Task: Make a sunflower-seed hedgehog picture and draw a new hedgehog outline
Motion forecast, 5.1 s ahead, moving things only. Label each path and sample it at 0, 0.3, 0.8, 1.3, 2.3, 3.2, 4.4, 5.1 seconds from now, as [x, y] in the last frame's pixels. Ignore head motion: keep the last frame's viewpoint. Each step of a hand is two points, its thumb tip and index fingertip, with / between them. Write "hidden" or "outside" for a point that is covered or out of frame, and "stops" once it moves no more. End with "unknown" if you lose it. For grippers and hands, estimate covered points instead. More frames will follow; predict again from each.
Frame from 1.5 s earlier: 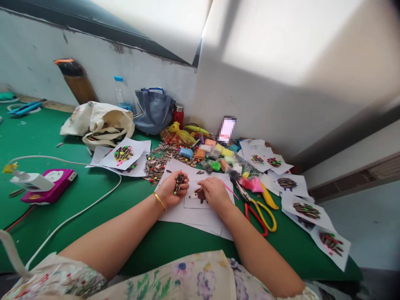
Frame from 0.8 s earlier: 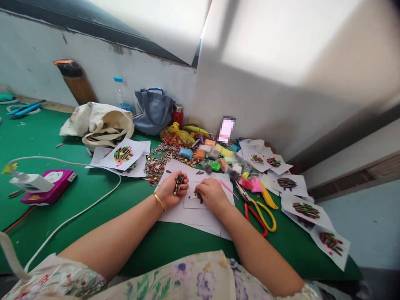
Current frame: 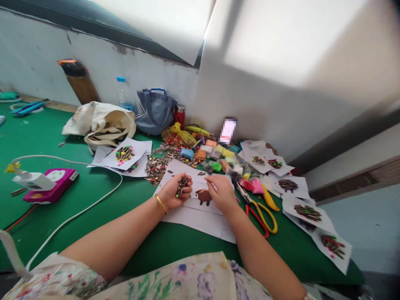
sunflower seed: hidden hidden hidden hidden [213, 175] [201, 191] stops
right hand: [209, 183]/[204, 180] [197, 186]/[194, 185] [202, 183]/[198, 183] [196, 186]/[196, 187] [219, 177]/[213, 174] [206, 193]/[203, 194] [204, 193]/[202, 195] [203, 192]/[201, 196]

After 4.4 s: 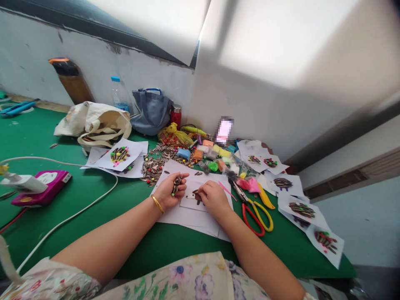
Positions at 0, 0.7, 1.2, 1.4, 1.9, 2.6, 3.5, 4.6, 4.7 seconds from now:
handful of sunflower seeds: hidden [176, 184] [176, 184] [177, 185] [181, 191] [185, 192] [178, 186] stops
sunflower seed: hidden hidden hidden hidden hidden [193, 180] [204, 185] [196, 192] [196, 192]
right hand: [201, 193]/[199, 195] [200, 192]/[198, 196] [199, 192]/[198, 195] [200, 191]/[198, 193] [188, 187]/[187, 190] [195, 181]/[191, 182] [208, 188]/[204, 185] [201, 195]/[197, 196] [200, 195]/[196, 197]

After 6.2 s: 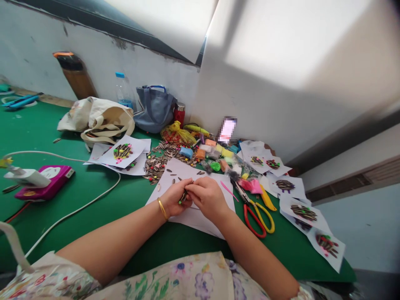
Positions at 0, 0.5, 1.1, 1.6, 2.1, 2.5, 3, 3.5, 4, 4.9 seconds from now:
handful of sunflower seeds: [184, 195] [190, 193] [189, 193] [187, 192] [187, 191] [186, 191] [183, 186] stops
left hand: [193, 179]/[191, 186] [197, 181]/[198, 188] [197, 181]/[197, 187] [195, 180]/[193, 186] [194, 178]/[194, 184] [193, 178]/[193, 183] [190, 176]/[189, 180] stops
right hand: [190, 192]/[185, 190] [203, 183]/[199, 184] [201, 186]/[194, 183] [197, 191]/[194, 192] [201, 192]/[199, 194] [200, 193]/[197, 194] [208, 192]/[204, 191] [206, 192]/[204, 190] [204, 197]/[199, 196] [203, 196]/[199, 196]

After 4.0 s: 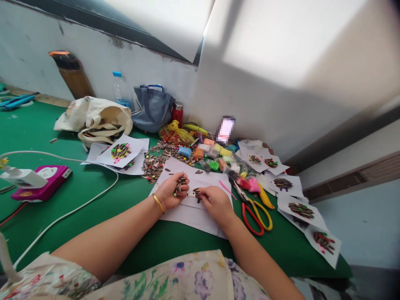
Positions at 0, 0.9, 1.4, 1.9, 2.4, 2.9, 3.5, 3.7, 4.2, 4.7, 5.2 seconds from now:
handful of sunflower seeds: [179, 185] [180, 185] [180, 185] [181, 186] [183, 189] [185, 192] [184, 186] stops
sunflower seed: hidden hidden hidden hidden hidden [191, 186] [204, 192] [201, 195] stops
left hand: [185, 173]/[185, 177] [186, 174]/[185, 178] [186, 174]/[185, 178] [188, 175]/[187, 179] [189, 177]/[188, 182] [192, 180]/[192, 185] [189, 175]/[188, 181] stops
right hand: [202, 196]/[198, 195] [201, 195]/[197, 195] [202, 195]/[198, 196] [193, 197]/[190, 196] [187, 193]/[185, 194] [195, 188]/[192, 190] [207, 195]/[204, 194] [204, 199]/[201, 200] stops

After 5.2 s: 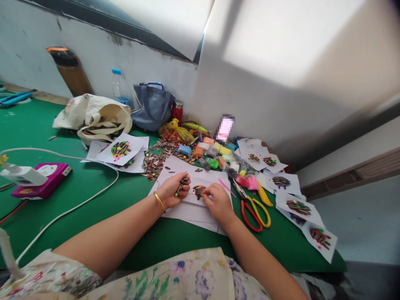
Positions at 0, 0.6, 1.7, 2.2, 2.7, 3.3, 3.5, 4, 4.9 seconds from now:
sunflower seed: hidden hidden hidden hidden hidden hidden [193, 184] [198, 180] [202, 180]
left hand: [189, 173]/[187, 178] [188, 173]/[186, 178] [188, 173]/[186, 178] [188, 173]/[186, 178] [190, 175]/[190, 180] [194, 179]/[193, 183] [194, 178]/[193, 183] [196, 180]/[195, 185] [187, 170]/[187, 177]
right hand: [205, 194]/[203, 197] [205, 194]/[203, 197] [204, 196]/[200, 196] [203, 196]/[199, 196] [206, 190]/[202, 190] [195, 182]/[192, 182] [196, 184]/[193, 185] [202, 180]/[200, 182] [206, 179]/[203, 180]

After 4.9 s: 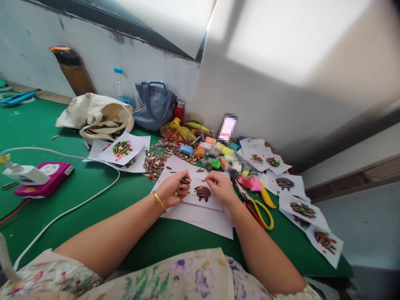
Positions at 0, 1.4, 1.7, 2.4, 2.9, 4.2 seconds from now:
handful of sunflower seeds: [183, 182] [182, 182] [182, 182] [184, 186] [185, 187] [189, 192]
left hand: [189, 170]/[188, 177] [187, 171]/[186, 176] [187, 171]/[187, 176] [191, 175]/[190, 179] [192, 176]/[191, 180] [198, 179]/[198, 186]
right hand: [207, 179]/[204, 181] [201, 185]/[199, 188] [201, 184]/[199, 188] [197, 187]/[191, 182] [193, 185]/[189, 184] [201, 182]/[197, 180]

